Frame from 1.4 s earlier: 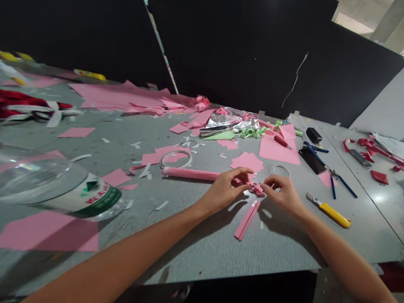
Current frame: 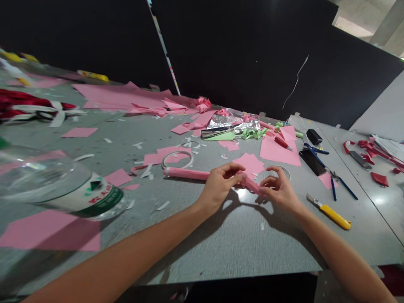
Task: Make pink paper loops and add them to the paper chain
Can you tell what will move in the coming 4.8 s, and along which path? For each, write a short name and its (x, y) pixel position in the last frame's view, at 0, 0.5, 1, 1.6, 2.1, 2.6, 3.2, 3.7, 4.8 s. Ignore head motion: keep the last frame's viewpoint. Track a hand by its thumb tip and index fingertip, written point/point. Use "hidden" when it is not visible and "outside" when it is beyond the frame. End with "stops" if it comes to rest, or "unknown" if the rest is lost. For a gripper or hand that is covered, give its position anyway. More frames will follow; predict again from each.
folded pink paper strip: (250, 183) (254, 181) (254, 187) (256, 190) (255, 190) (256, 191) (256, 189) (255, 190) (255, 192)
left hand: (247, 175)/(245, 170) (249, 179)/(248, 175) (259, 186)/(251, 198) (261, 191)/(251, 204) (263, 192)/(252, 205) (260, 195)/(260, 196) (262, 188)/(259, 194) (260, 192)/(250, 200) (260, 195)/(254, 204)
right hand: (259, 189)/(265, 172) (264, 183)/(270, 170) (263, 186)/(266, 182) (261, 194)/(262, 197) (260, 192)/(261, 196) (259, 193)/(260, 197) (262, 188)/(259, 189) (258, 192)/(258, 195) (258, 192)/(258, 199)

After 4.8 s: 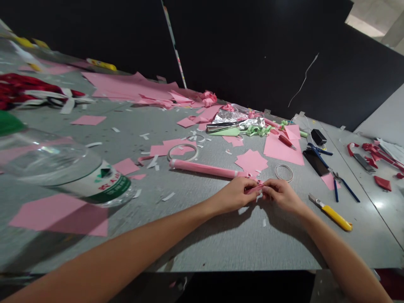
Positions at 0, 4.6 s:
left hand: (264, 192)/(258, 201) (260, 183)/(251, 190)
right hand: (261, 189)/(261, 196) (251, 193)/(253, 192)

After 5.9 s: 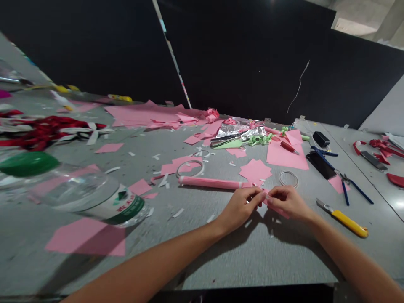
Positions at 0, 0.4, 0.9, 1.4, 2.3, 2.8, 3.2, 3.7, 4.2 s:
left hand: (267, 194)/(264, 206) (262, 193)/(263, 196) (264, 193)/(266, 193) (263, 193)/(266, 194) stops

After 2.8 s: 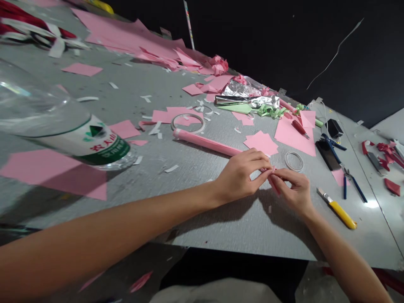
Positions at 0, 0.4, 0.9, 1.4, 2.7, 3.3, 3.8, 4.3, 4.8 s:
folded pink paper strip: (273, 183) (275, 182) (277, 186) (278, 187) (266, 186) (266, 187) (265, 187) (270, 179) (279, 168)
left hand: (273, 170)/(272, 173) (274, 172)/(273, 174) (274, 171)/(273, 175) (273, 172)/(273, 175) (273, 172)/(272, 175) (270, 171)/(270, 176) (270, 172)/(270, 175) (259, 155)/(260, 158) (269, 196)/(273, 201)
right hand: (272, 176)/(266, 178) (272, 176)/(266, 179) (273, 176)/(267, 179) (273, 176)/(268, 180) (272, 177)/(265, 178) (273, 177)/(265, 180) (272, 178)/(263, 179) (275, 171)/(271, 174) (284, 162)/(281, 164)

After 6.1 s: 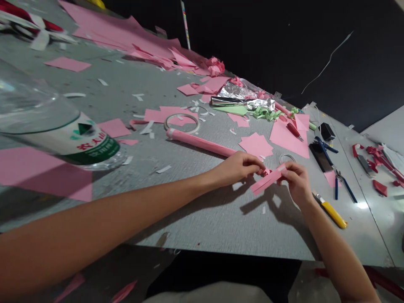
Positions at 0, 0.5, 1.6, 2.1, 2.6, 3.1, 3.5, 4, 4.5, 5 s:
left hand: (264, 171)/(267, 177) (269, 183)/(266, 190) (268, 171)/(266, 179) (267, 170)/(266, 176) (265, 174)/(265, 177) (266, 173)/(268, 175) (265, 174)/(268, 176) (264, 176)/(263, 180) (262, 178)/(261, 181) (264, 174)/(266, 176)
right hand: (280, 171)/(281, 176) (266, 175)/(266, 180) (265, 178)/(263, 181) (267, 180)/(262, 185) (266, 176)/(263, 180) (266, 176)/(261, 182) (265, 176)/(262, 184) stops

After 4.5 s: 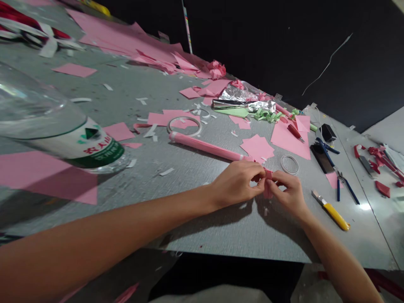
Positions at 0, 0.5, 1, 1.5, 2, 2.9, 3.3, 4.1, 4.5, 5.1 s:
folded pink paper strip: (268, 185) (268, 185) (268, 185) (266, 183) (265, 183) (275, 180) (277, 177) (272, 182) (269, 183) (270, 188)
left hand: (263, 179)/(262, 183) (265, 176)/(267, 178) (266, 176)/(267, 178) (262, 176)/(263, 180) (258, 176)/(259, 181) (259, 174)/(259, 178) (260, 234)/(258, 234) (254, 176)/(256, 185) (269, 174)/(268, 180) (271, 177)/(268, 179)
right hand: (267, 179)/(262, 186) (267, 179)/(265, 188) (267, 179)/(264, 187) (266, 181)/(260, 183) (264, 182)/(258, 185) (273, 174)/(269, 178) (277, 170)/(274, 175) (272, 174)/(268, 178) (268, 176)/(263, 179) (265, 179)/(262, 184)

